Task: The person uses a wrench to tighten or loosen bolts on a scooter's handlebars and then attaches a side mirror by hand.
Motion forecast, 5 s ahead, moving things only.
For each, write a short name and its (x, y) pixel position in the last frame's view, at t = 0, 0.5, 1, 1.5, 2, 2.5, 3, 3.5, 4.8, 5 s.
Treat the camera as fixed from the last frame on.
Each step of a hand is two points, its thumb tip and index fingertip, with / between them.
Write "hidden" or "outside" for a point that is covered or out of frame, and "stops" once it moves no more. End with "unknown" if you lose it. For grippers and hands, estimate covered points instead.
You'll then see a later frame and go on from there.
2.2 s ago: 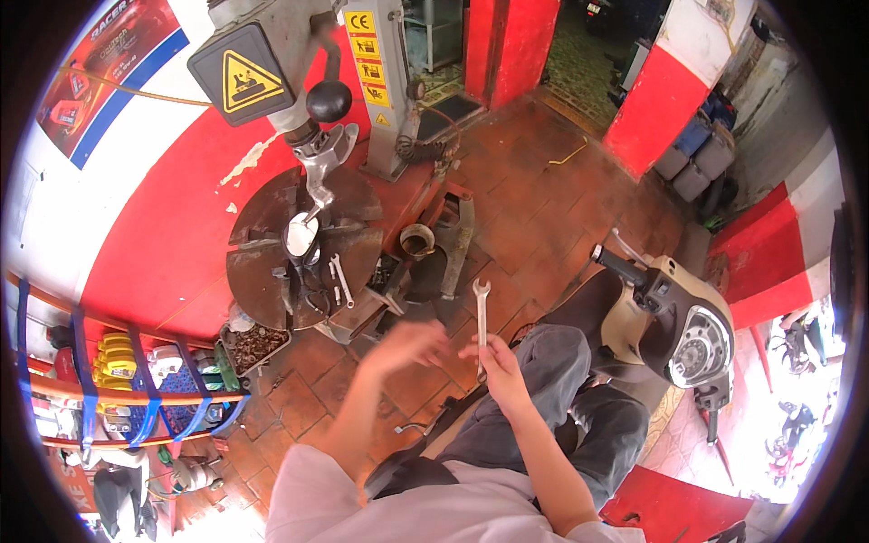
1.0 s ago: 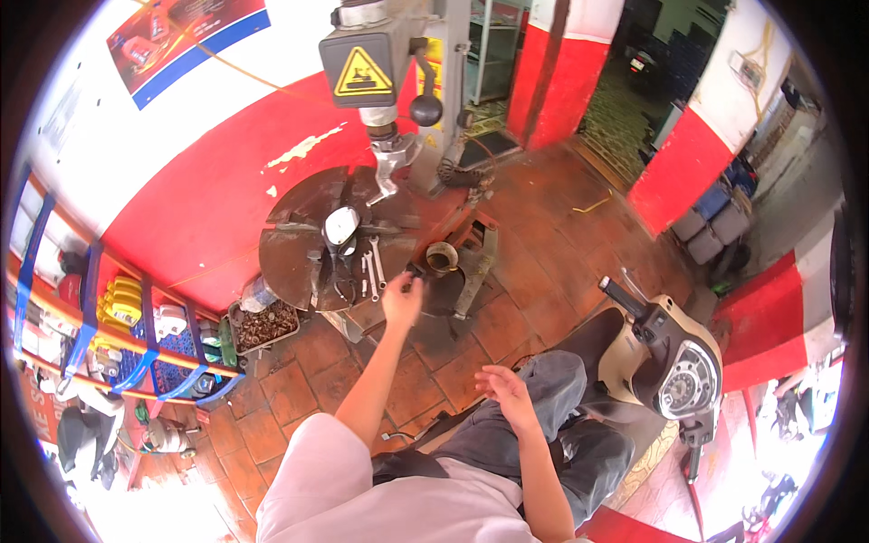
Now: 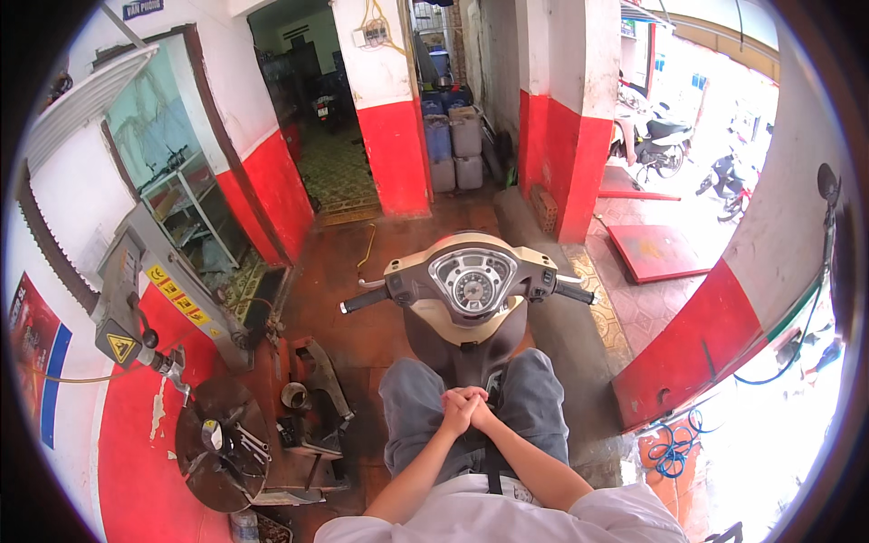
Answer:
left hand: (476, 395)/(483, 395) (483, 393)/(490, 393) (473, 388)/(470, 376) (476, 390)/(479, 389) (475, 392)/(482, 398) (470, 394)/(474, 403) (474, 388)/(477, 398) (466, 382)/(470, 387) (393, 367)/(392, 363) (377, 373)/(376, 364)
right hand: (451, 396)/(441, 398) (455, 397)/(452, 396) (545, 405)/(542, 392) (560, 506)/(560, 492) (555, 503)/(559, 489) (542, 523)/(549, 509) (545, 523)/(554, 509) unknown

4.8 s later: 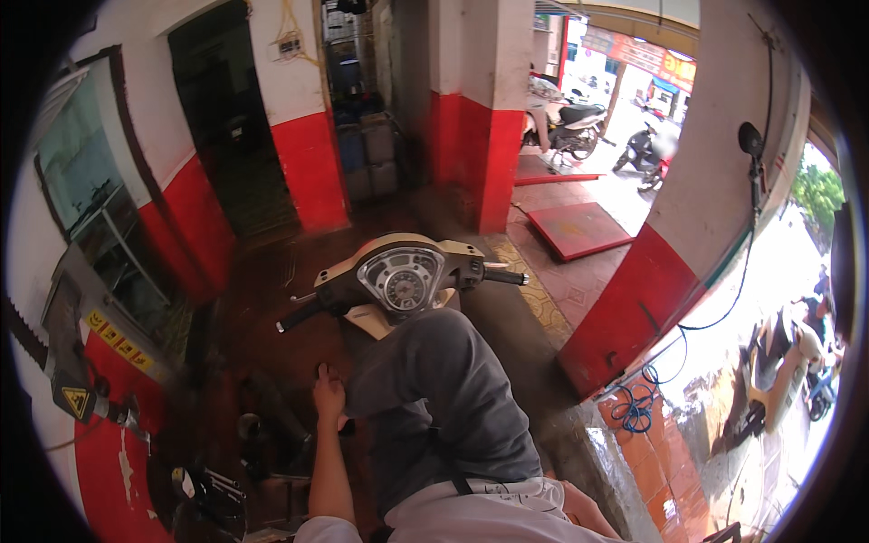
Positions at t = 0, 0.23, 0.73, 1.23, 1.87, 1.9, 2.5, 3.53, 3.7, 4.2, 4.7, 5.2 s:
left hand: (339, 379)/(337, 375) (324, 388)/(322, 380) (315, 380)/(314, 370) (317, 382)/(312, 370) (306, 384)/(295, 374) (305, 386)/(294, 376) (298, 404)/(290, 397) stops

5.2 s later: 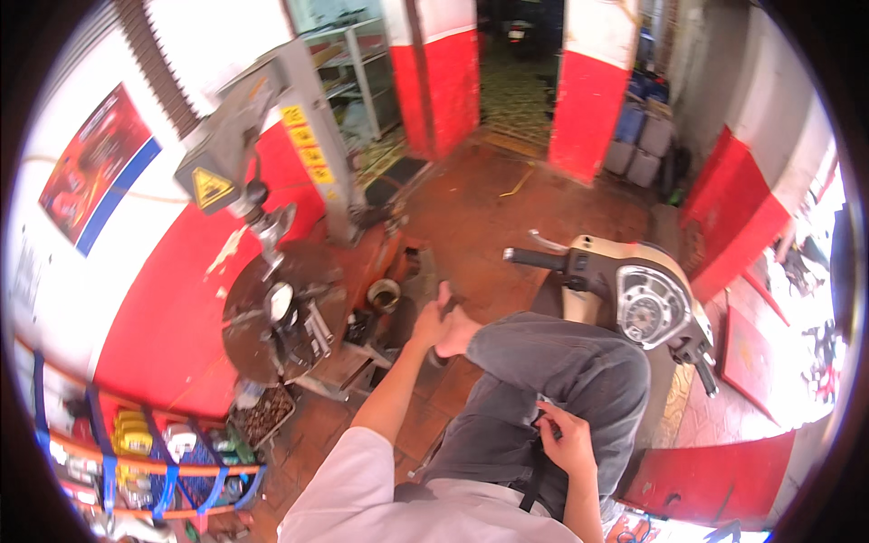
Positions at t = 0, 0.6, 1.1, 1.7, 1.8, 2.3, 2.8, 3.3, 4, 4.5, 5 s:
small metal mirror adapter bolt: hidden hidden hidden hidden hidden (307, 343) (475, 392) (501, 390) (501, 388) (501, 386) (581, 302)
left hand: (450, 316)/(440, 309) (322, 351)/(320, 355) (286, 346)/(281, 352) (320, 348)/(315, 349) (320, 348)/(314, 350) (313, 339)/(308, 340) (468, 402)/(470, 383) (262, 523)/(351, 502) (291, 500)/(305, 513) (564, 541)/outside (536, 303)/(555, 269)
right hand: (542, 423)/(539, 406) (457, 437)/(449, 430) (477, 426)/(469, 420) (479, 421)/(472, 415) (479, 422)/(471, 416) (477, 424)/(471, 418) (488, 399)/(486, 382) (506, 391)/(504, 382) unknown

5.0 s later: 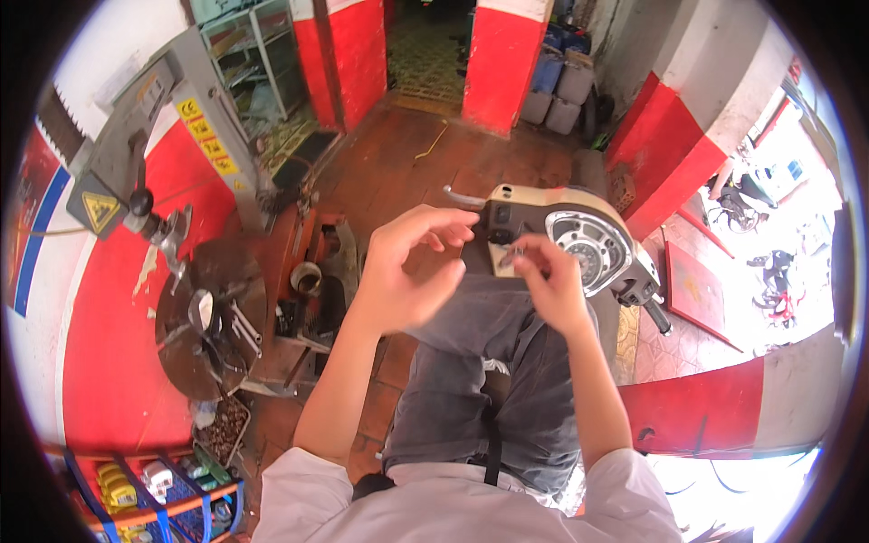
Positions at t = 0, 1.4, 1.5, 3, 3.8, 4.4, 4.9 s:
small metal mirror adapter bolt: (511, 257) (506, 186) stops
left hand: (455, 268)/(472, 226) (493, 192)/(495, 180) (512, 184)/(507, 179) (513, 186)/(507, 181) (511, 186)/(511, 181) (509, 189)/(511, 179) (519, 189)/(514, 173)
right hand: (516, 261)/(516, 248) (508, 188)/(513, 185) (512, 188)/(517, 187) (522, 183)/(517, 175) (528, 182)/(520, 171) stops

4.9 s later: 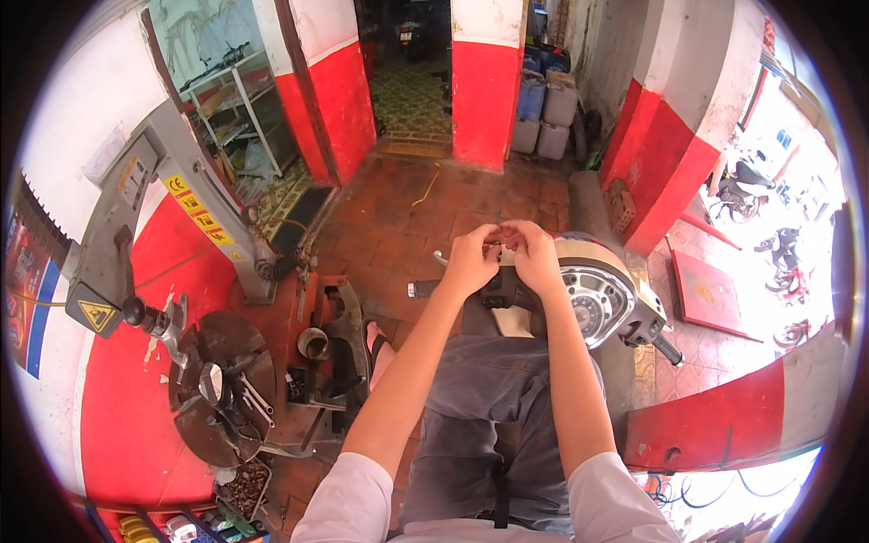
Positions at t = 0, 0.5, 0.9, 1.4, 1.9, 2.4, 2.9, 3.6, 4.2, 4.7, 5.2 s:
left hand: (508, 249)/(501, 232) (502, 249)/(496, 230) (504, 249)/(492, 232) (506, 249)/(492, 231) (512, 245)/(497, 228) (502, 247)/(491, 232) (510, 247)/(500, 230) (504, 247)/(496, 231) (507, 247)/(496, 233) (508, 247)/(495, 233) (475, 285)/(462, 273)

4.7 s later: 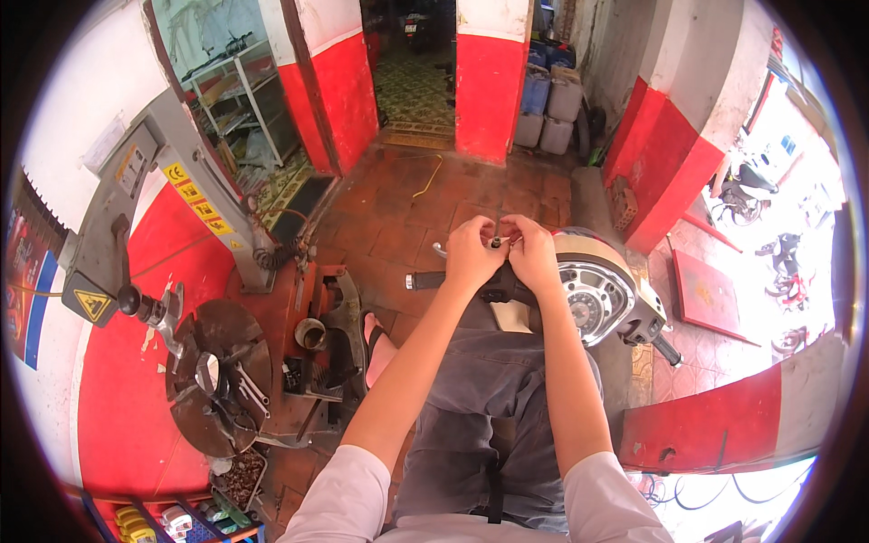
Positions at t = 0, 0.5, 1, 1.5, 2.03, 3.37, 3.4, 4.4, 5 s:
medium silver combination wrench: (254, 396) (254, 396) (254, 396) (261, 395) (299, 357) (524, 239) (525, 238) (522, 228) (515, 228)
left hand: (507, 239)/(494, 225) (473, 278)/(460, 265) (268, 404)/(270, 409) (273, 405)/(280, 406) (322, 391)/(327, 385) (496, 245)/(497, 232) stops
right hand: (521, 240)/(508, 222) (519, 246)/(505, 230) (413, 348)/(399, 349) (418, 346)/(408, 346) (391, 357)/(379, 336) (552, 235)/(548, 231) (552, 235)/(548, 231) (533, 218)/(531, 222) (523, 214)/(527, 219)

